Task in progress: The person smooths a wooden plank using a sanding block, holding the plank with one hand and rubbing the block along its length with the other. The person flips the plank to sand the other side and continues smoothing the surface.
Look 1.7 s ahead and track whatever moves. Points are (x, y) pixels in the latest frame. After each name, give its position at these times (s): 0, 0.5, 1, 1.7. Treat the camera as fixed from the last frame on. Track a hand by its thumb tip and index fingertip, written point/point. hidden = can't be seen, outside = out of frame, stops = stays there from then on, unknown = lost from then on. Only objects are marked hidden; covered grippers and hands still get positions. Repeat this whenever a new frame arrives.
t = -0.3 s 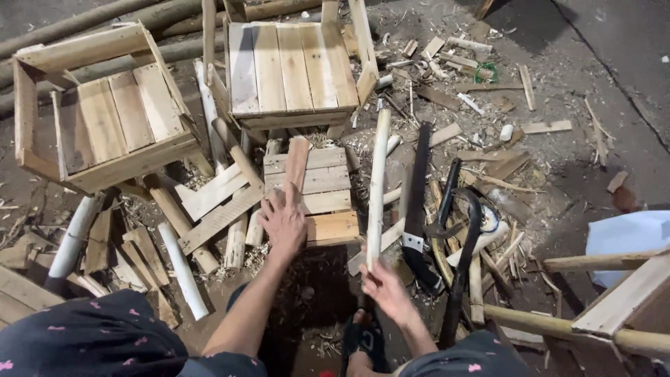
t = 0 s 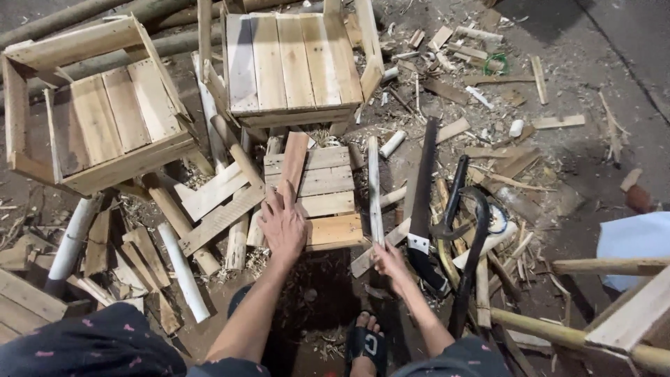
reddish-brown wooden plank: (292, 170) (292, 163) (291, 164) (255, 191)
pale peeled wooden stick: (375, 197) (360, 188) (384, 197) (358, 230)
left hand: (296, 208)/(286, 182) (296, 206)/(285, 179) (295, 205)/(284, 179) (259, 209)/(254, 203)
right hand: (374, 243)/(374, 246) (364, 223)/(367, 224) (374, 222)/(371, 229) (331, 281)/(326, 264)

